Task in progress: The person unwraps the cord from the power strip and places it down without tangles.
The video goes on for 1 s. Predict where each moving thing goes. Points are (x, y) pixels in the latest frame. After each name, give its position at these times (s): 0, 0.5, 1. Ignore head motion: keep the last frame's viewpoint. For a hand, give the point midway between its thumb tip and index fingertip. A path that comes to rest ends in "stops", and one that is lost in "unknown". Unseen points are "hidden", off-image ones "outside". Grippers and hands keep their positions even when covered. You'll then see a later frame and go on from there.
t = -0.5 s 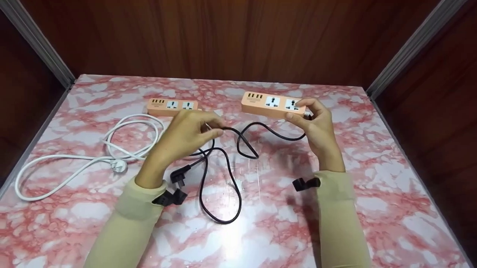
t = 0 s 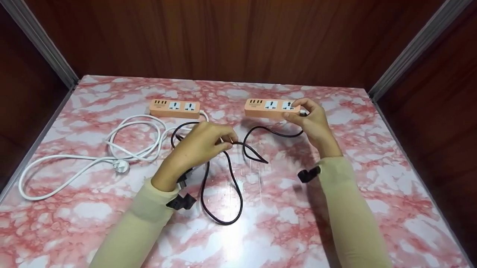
left hand: (239, 141) (244, 151) (248, 156)

